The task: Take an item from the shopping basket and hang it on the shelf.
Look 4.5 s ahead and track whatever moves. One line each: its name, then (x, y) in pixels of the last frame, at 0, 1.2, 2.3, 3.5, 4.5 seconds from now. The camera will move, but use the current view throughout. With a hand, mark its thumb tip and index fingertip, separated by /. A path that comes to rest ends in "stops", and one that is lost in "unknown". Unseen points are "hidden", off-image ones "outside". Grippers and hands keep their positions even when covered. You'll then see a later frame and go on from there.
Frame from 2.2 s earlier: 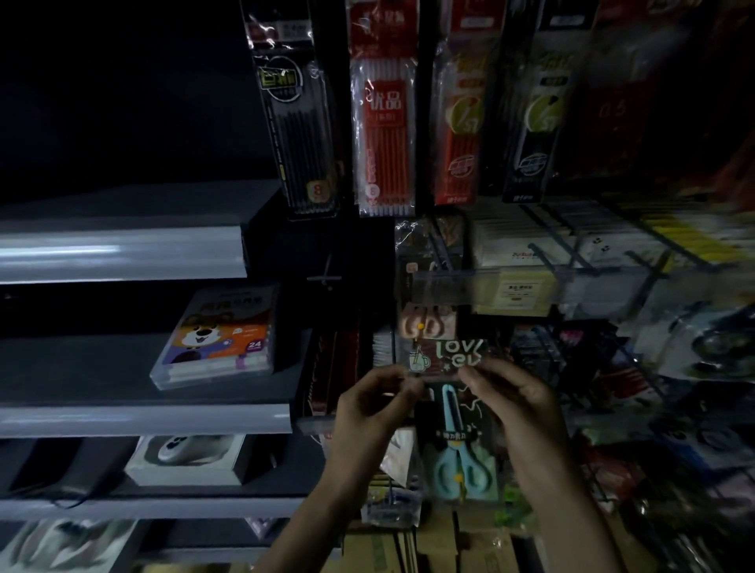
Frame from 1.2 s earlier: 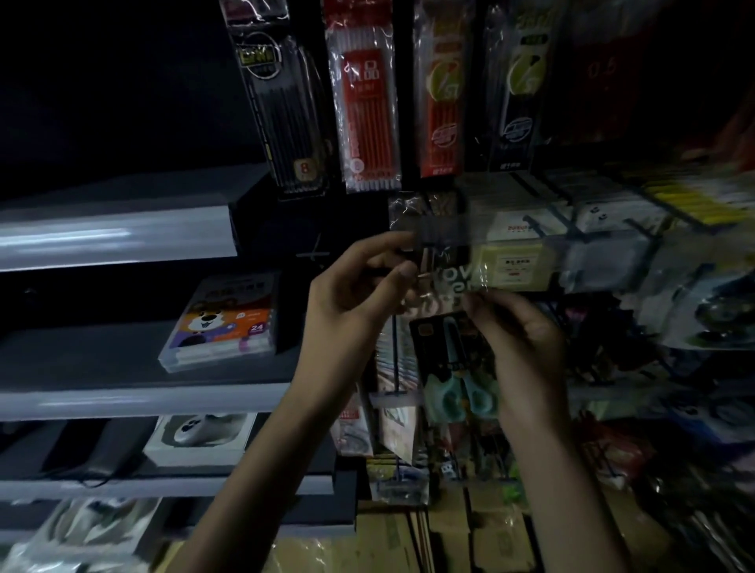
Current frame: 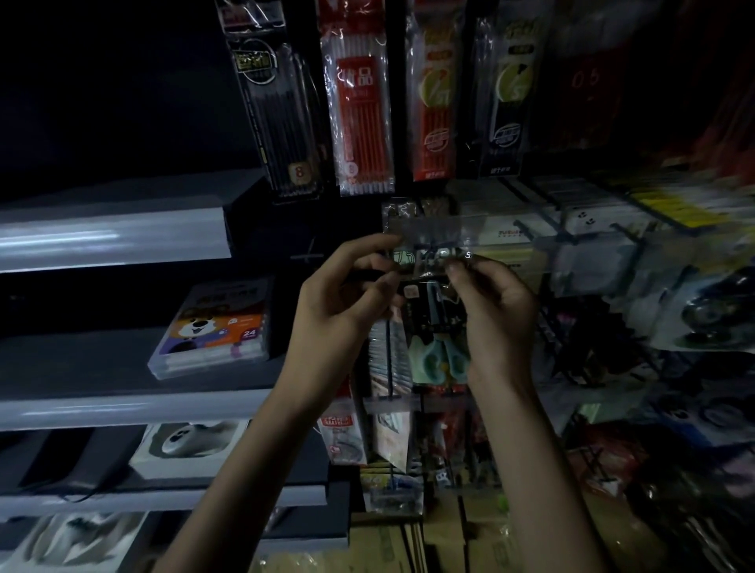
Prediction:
teal scissors pack: (434, 317) (436, 315) (426, 297) (420, 271) (417, 274)
clear plastic price tag holder: (434, 232) (428, 262) stops
left hand: (388, 279)/(399, 248) (398, 337)/(401, 323) (401, 350)/(402, 350) (397, 329)/(399, 311) (405, 334)/(397, 303)
right hand: (456, 265)/(456, 263) (486, 288)/(471, 278) (449, 339)/(456, 328) (440, 320)/(448, 296) (429, 326)/(448, 291)

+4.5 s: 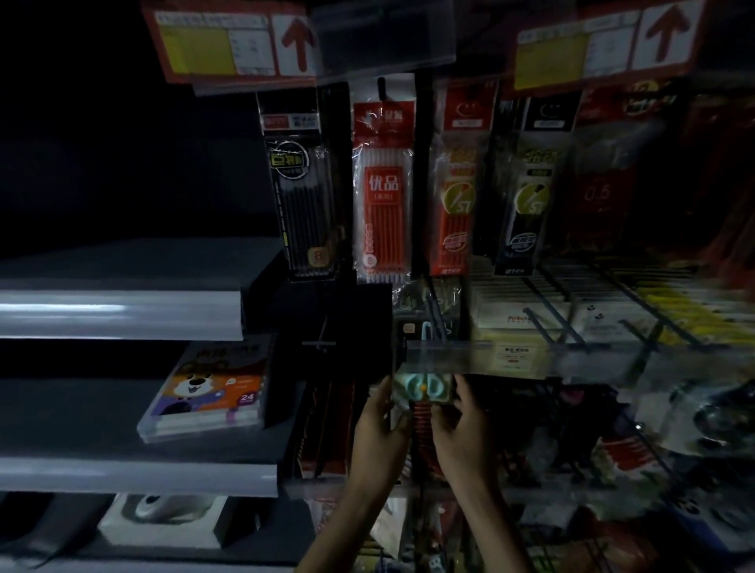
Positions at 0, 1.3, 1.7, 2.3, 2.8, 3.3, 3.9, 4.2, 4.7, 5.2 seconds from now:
left hand: (408, 411)/(402, 375) outside unknown
right hand: (433, 403)/(453, 367) outside unknown

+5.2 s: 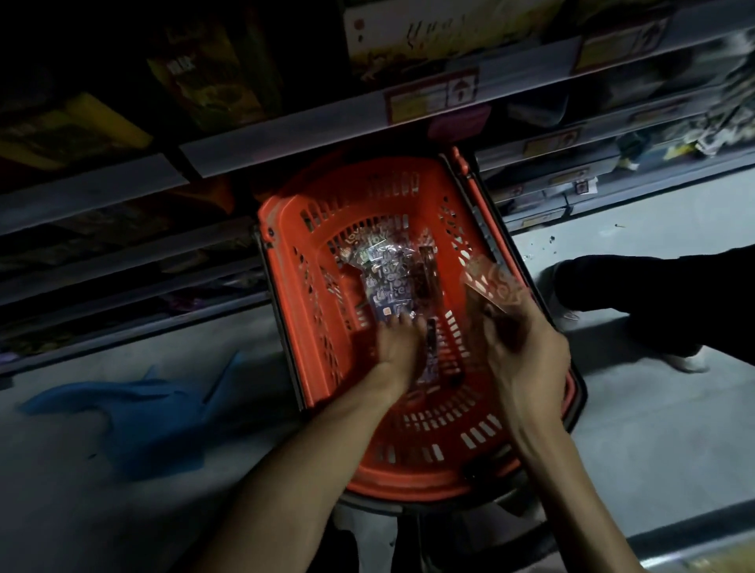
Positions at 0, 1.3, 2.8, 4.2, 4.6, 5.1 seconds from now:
purple scissors pack: (410, 331) (404, 326) (412, 303) hidden hidden hidden
pink scissors pack: (493, 313) (505, 344) outside hidden hidden hidden
left hand: (413, 349)/(414, 322) (409, 347)/(413, 341) (411, 310)/(422, 300) unknown
right hand: (492, 319)/(495, 295) (500, 333)/(511, 312) (728, 503)/(676, 458) unknown

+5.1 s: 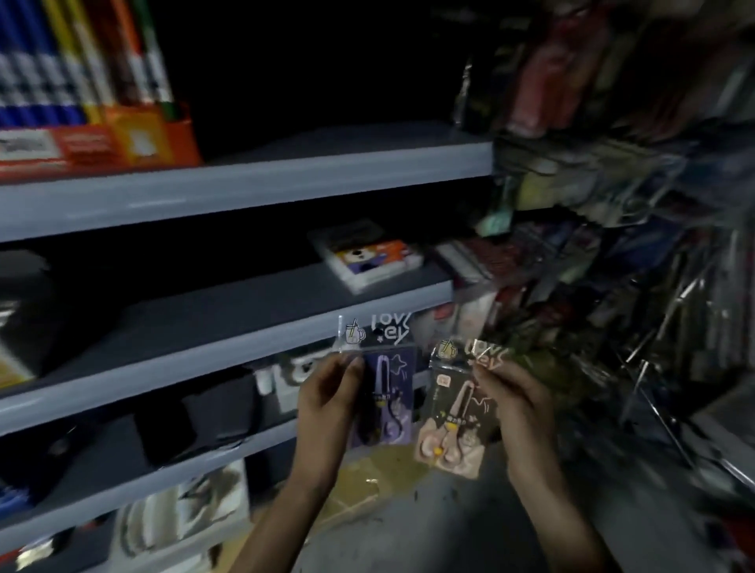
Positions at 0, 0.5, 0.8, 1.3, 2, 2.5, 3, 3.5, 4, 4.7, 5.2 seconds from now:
purple scissors pack: (377, 380) (517, 326) (533, 295) (553, 241) (577, 236) (571, 233) (553, 216) (538, 214) (538, 214) (529, 210) (535, 212)
pink scissors pack: (460, 408) (610, 356) (598, 312) (599, 261) (601, 257) (591, 249) (576, 236) (559, 232) stops
clear plastic price tag holder: hidden hidden hidden hidden (557, 176) (579, 167) (571, 158) (565, 157) (563, 157) (554, 175) (556, 178)
left hand: (358, 362)/(370, 373) (497, 306)/(509, 310) (514, 277)/(526, 282) (531, 233)/(540, 235) (556, 215)/(547, 211) (574, 173)/(572, 181) (571, 168)/(565, 163) (567, 180)/(560, 164) (563, 181)/(558, 164) (549, 195)/(547, 182) (525, 223)/(526, 214)
right hand: (473, 370)/(473, 368) (619, 307)/(603, 310) (592, 276)/(588, 307) (589, 215)/(575, 235) (580, 218)/(578, 218) (573, 213)/(578, 210) (563, 194)/(565, 191) (550, 189)/(544, 192) (550, 187)/(545, 186) (544, 187)/(538, 189) (542, 189)/(542, 190)

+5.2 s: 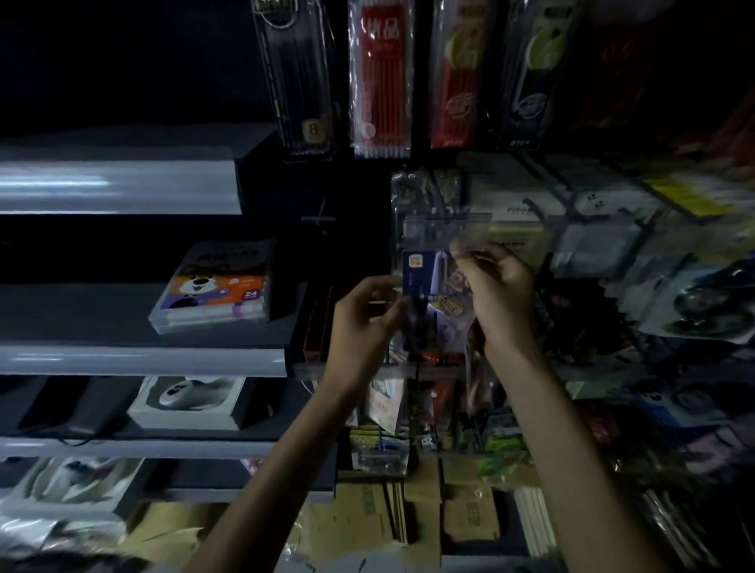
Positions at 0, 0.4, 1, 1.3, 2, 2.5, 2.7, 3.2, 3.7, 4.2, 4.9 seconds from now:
purple scissors pack: (432, 284) (438, 278) (443, 267) (438, 251) (435, 244) (430, 243) (431, 238) (430, 241) (431, 247) stops
pink scissors pack: (466, 331) (463, 355) (457, 388) (446, 375) (444, 355) (443, 349) (444, 346) (441, 342) (442, 349) (474, 358) (439, 365)
left hand: (405, 298)/(407, 284) (399, 301)/(399, 295) (410, 334)/(409, 305) (406, 320)/(403, 289) (402, 311)/(398, 292) (398, 312)/(396, 290) (393, 308)/(384, 281) (403, 309)/(403, 274) (407, 306)/(392, 280) (429, 323)/(436, 317) (406, 332)/(419, 334)
right hand: (457, 248)/(459, 249) (456, 297)/(463, 291) (455, 316)/(465, 306) (447, 300)/(456, 296) (439, 290)/(447, 293) (437, 285)/(447, 292) (437, 280)/(456, 275) (435, 279)/(445, 281) (436, 280)/(447, 296) (478, 283)/(484, 330) (458, 314)/(450, 316)

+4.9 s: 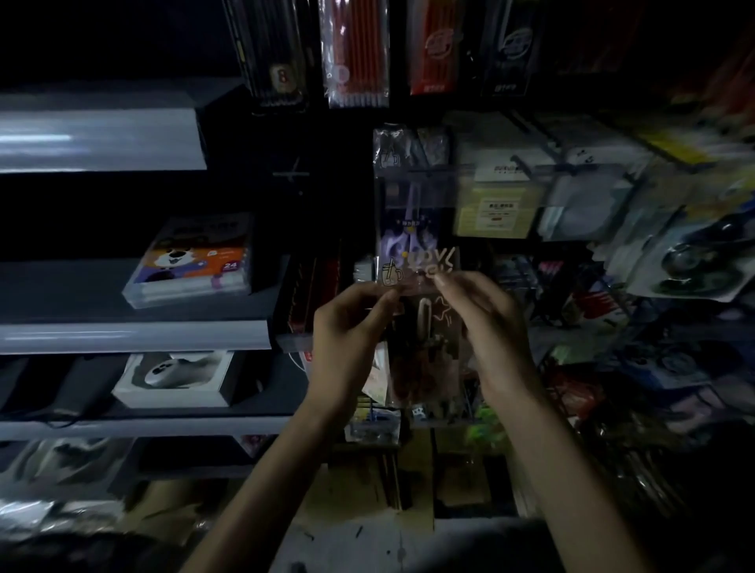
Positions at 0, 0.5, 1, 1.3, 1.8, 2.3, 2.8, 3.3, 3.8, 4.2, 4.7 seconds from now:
pink scissors pack: (425, 328) (453, 312) (452, 308) (448, 292) (432, 269) (421, 249) (420, 244) (418, 244) (422, 246) (422, 240) (417, 232)
clear plastic price tag holder: (419, 189) (419, 189) (429, 186) (433, 167) (423, 152) (418, 151) (420, 150) (424, 187) stops
left hand: (390, 296)/(403, 297) (386, 239)/(382, 225) (404, 211)/(409, 212) (388, 191)/(399, 177) (389, 206)/(402, 172) (388, 209)/(395, 169) (388, 213)/(395, 170) (374, 251)/(377, 225) (395, 272)/(388, 252) (391, 280)/(386, 262) (393, 274)/(387, 267)
right hand: (444, 276)/(435, 279) (467, 268)/(468, 264) (464, 260)/(463, 260) (464, 242)/(461, 241) (452, 220)/(449, 221) (442, 208)/(442, 210) (440, 200)/(439, 204) (437, 199)/(441, 204) (437, 243)/(454, 226) (439, 276)/(455, 262) (431, 274)/(441, 267)

